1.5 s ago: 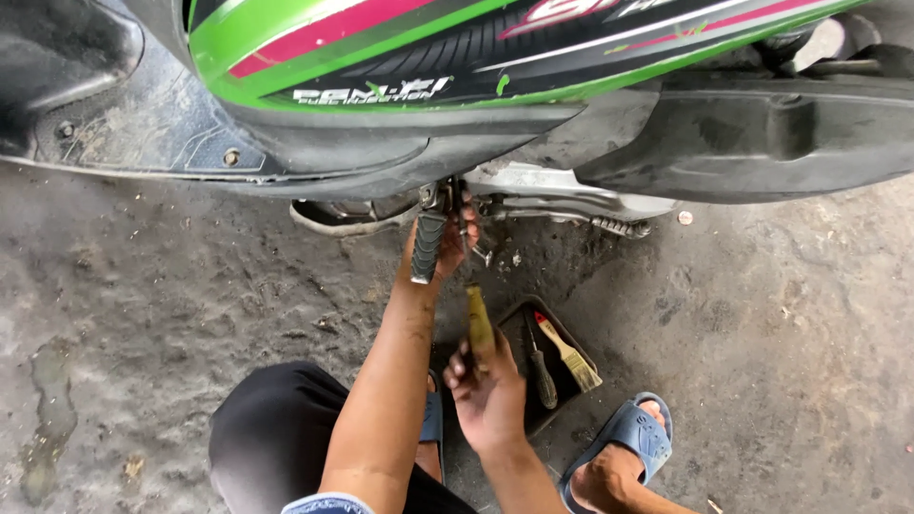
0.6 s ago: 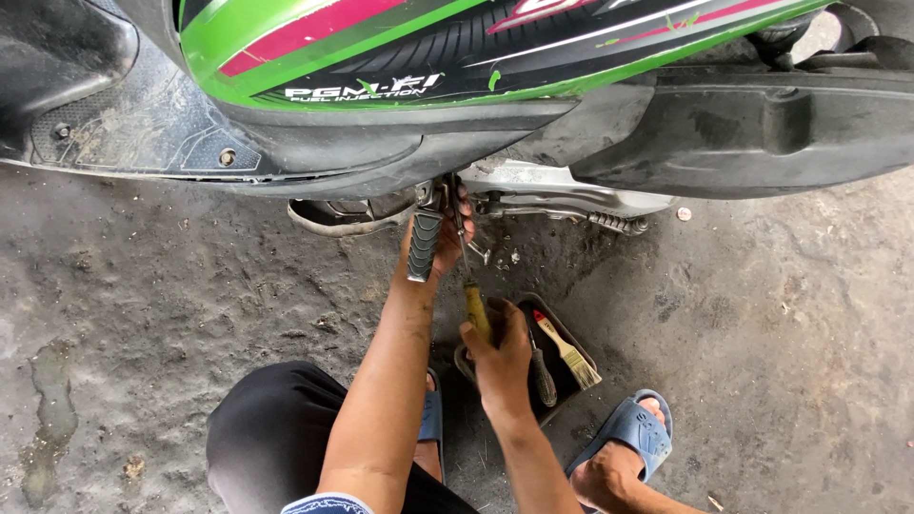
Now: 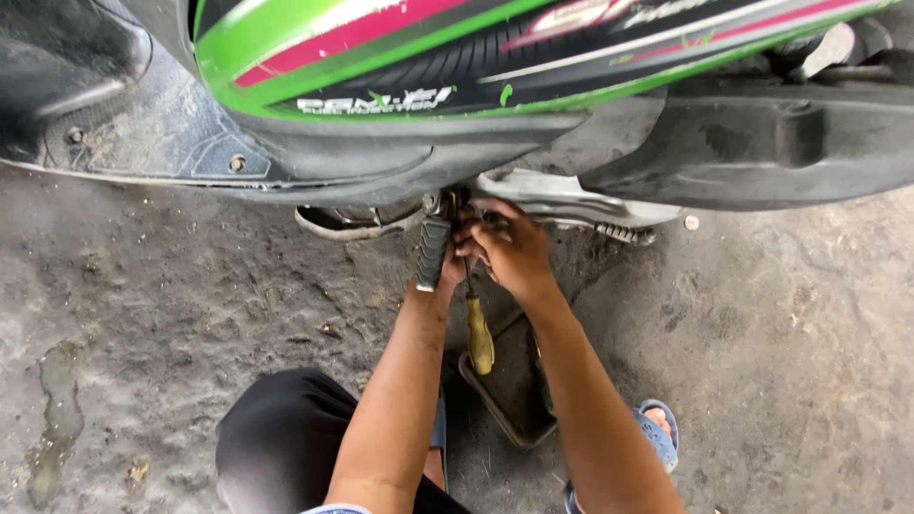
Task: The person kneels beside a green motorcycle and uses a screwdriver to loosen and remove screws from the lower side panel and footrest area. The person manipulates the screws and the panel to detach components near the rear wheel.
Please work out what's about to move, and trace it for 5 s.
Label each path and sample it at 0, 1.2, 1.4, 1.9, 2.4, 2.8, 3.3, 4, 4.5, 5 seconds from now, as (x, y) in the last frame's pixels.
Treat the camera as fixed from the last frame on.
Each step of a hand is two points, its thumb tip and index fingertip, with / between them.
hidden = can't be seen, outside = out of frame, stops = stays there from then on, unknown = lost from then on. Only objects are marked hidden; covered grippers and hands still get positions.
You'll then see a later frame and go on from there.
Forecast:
yellow-handled screwdriver: (474, 303) (468, 300) (466, 300) (468, 302) (464, 301) (462, 302) (481, 275) (512, 255) (552, 224) (541, 236)
left hand: (449, 198)/(461, 199) (444, 203)/(462, 206) (441, 205)/(460, 209) (442, 206)/(463, 210) (441, 209)/(464, 215) (440, 213)/(464, 221) (445, 188)/(468, 207) (455, 183)/(478, 194) (463, 184)/(487, 214) (449, 225)/(452, 198)
right hand: (475, 228)/(471, 204) (476, 227)/(478, 175) (471, 236)/(478, 182) (465, 227)/(478, 179) (469, 252)/(475, 194) (472, 238)/(476, 179) (479, 282)/(472, 272) (515, 259)/(512, 244) (561, 226)/(552, 224) (556, 243)/(541, 235)

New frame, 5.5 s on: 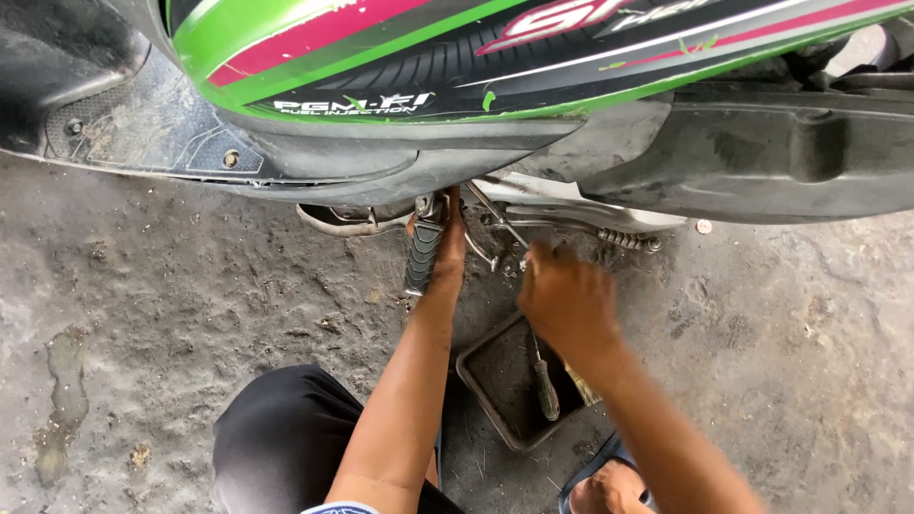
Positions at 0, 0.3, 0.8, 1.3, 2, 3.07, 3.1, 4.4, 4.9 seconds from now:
yellow-handled screwdriver: (527, 247) (544, 228) (542, 269) (504, 293) (503, 272) (545, 256) (542, 262) (485, 309) (483, 303)
dark gray-handled screwdriver: (541, 368) (541, 368) (541, 368) (541, 368) (541, 368) (541, 368) (541, 368) (542, 363) (539, 296)
left hand: (421, 218)/(428, 210) (408, 215)/(423, 201) (430, 205)/(446, 207) (459, 205)/(475, 214) (464, 204)/(473, 199) (474, 204)/(479, 210) (473, 204)/(477, 209) (470, 204)/(485, 220) (456, 209)/(470, 213)
right hand: (543, 259)/(538, 265) (552, 237)/(557, 245) (544, 285)/(539, 281) (503, 302)/(501, 284) (509, 288)/(506, 279) (552, 275)/(560, 289) (546, 278)/(556, 292) (539, 379)/(553, 370) (543, 310)/(543, 279)

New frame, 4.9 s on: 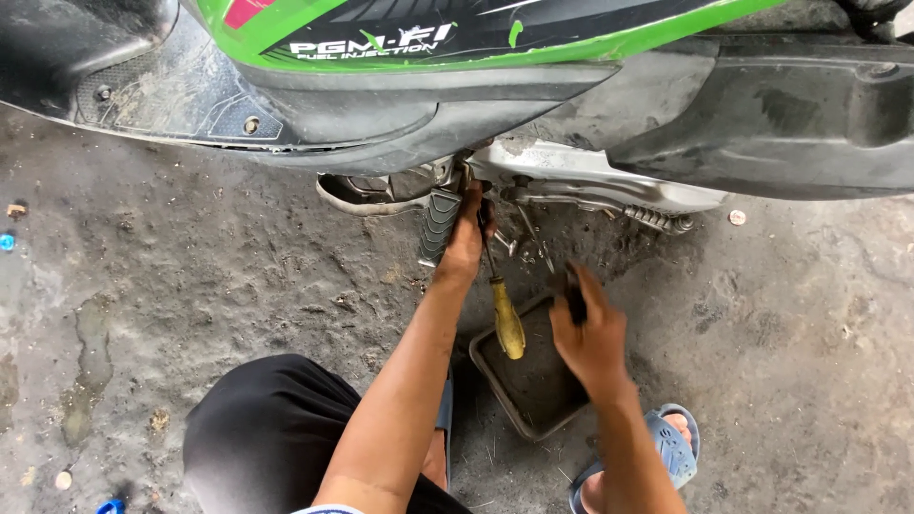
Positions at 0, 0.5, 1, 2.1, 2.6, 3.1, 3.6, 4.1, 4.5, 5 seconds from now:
yellow-handled screwdriver: (498, 286) (502, 279) (504, 275) (509, 267) (501, 273) (505, 271) (498, 272) (493, 276) (483, 278) (466, 275)
dark gray-handled screwdriver: (557, 278) (515, 211) (536, 186) (549, 191) (536, 373) hidden hidden hidden hidden (533, 374)
left hand: (474, 187)/(489, 192) (484, 180)/(497, 186) (479, 170)/(493, 173) (473, 162)/(499, 180) (479, 172)/(491, 192) (480, 165)/(505, 188) (453, 201)/(478, 190) (464, 191)/(472, 192) (457, 195)/(468, 195) (454, 198)/(481, 182)
right hand: (561, 293)/(562, 260) (530, 232)/(526, 201) (562, 209)/(547, 179) (544, 205)/(558, 188) (531, 385)/(544, 386) (498, 289)/(503, 275) (498, 289)/(496, 273) (495, 290)/(485, 284) (490, 290)/(467, 290) (470, 296)/(461, 313)

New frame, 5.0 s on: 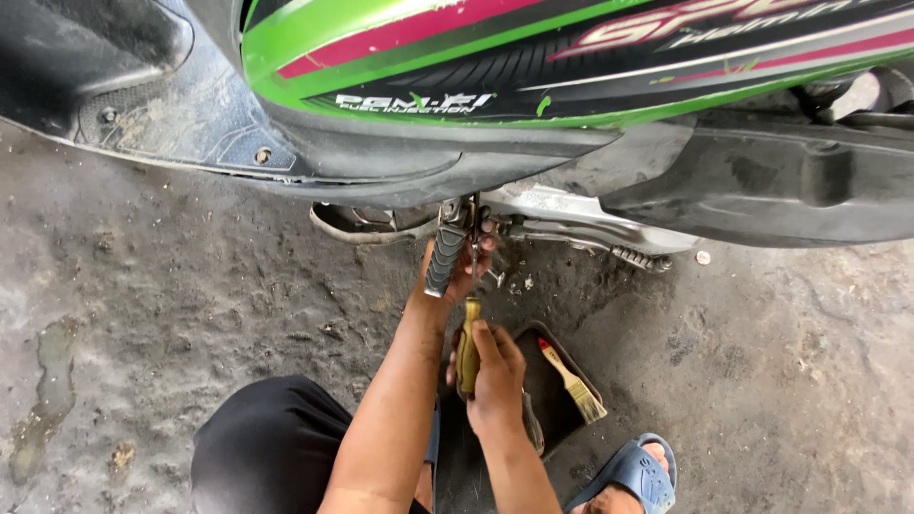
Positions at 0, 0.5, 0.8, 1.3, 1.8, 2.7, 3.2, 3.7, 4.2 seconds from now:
left hand: (460, 229)/(485, 215) (448, 227)/(476, 203) (450, 223)/(481, 200) (441, 226)/(476, 201) (442, 225)/(477, 200) (446, 224)/(476, 199) (448, 223)/(473, 199) (453, 220)/(481, 204) (432, 227)/(473, 201)
right hand: (476, 323)/(467, 339) (482, 318)/(440, 318) (486, 324)/(445, 330) (479, 338)/(450, 358) (449, 340)/(467, 335) (479, 323)/(448, 331) (483, 311)/(443, 320) (451, 329)/(469, 332) (460, 323)/(457, 324)

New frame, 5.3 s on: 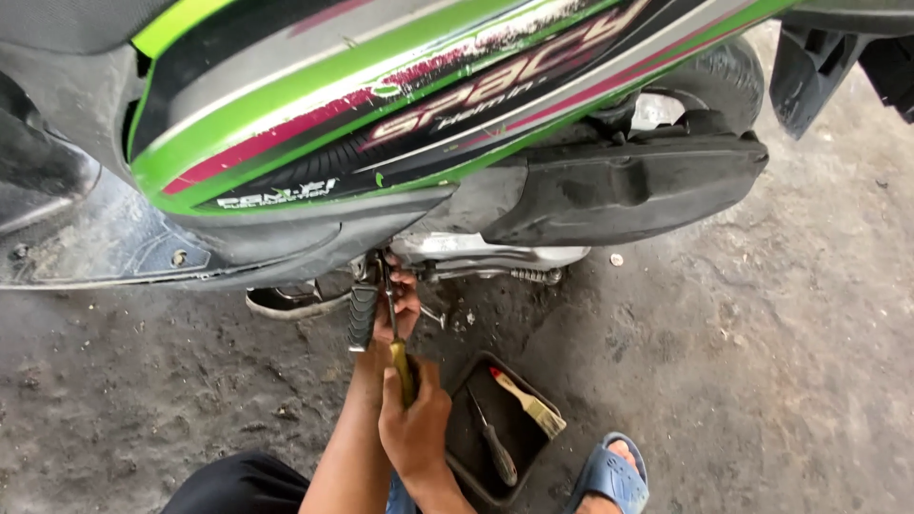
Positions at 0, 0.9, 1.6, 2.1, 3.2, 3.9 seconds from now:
yellow-handled screwdriver: (398, 347) (390, 348) (390, 345) (410, 348) (517, 454) (520, 455)
left hand: (377, 276)/(388, 257) (368, 285)/(386, 259) (374, 286)/(385, 258) (388, 275)/(400, 263) (349, 292)/(388, 280) (366, 312)/(383, 308)
right hand: (392, 371)/(402, 363) (396, 362)/(380, 380) (396, 363)/(384, 385) (407, 367)/(403, 371) (520, 473)/(525, 470) (515, 464)/(526, 470)

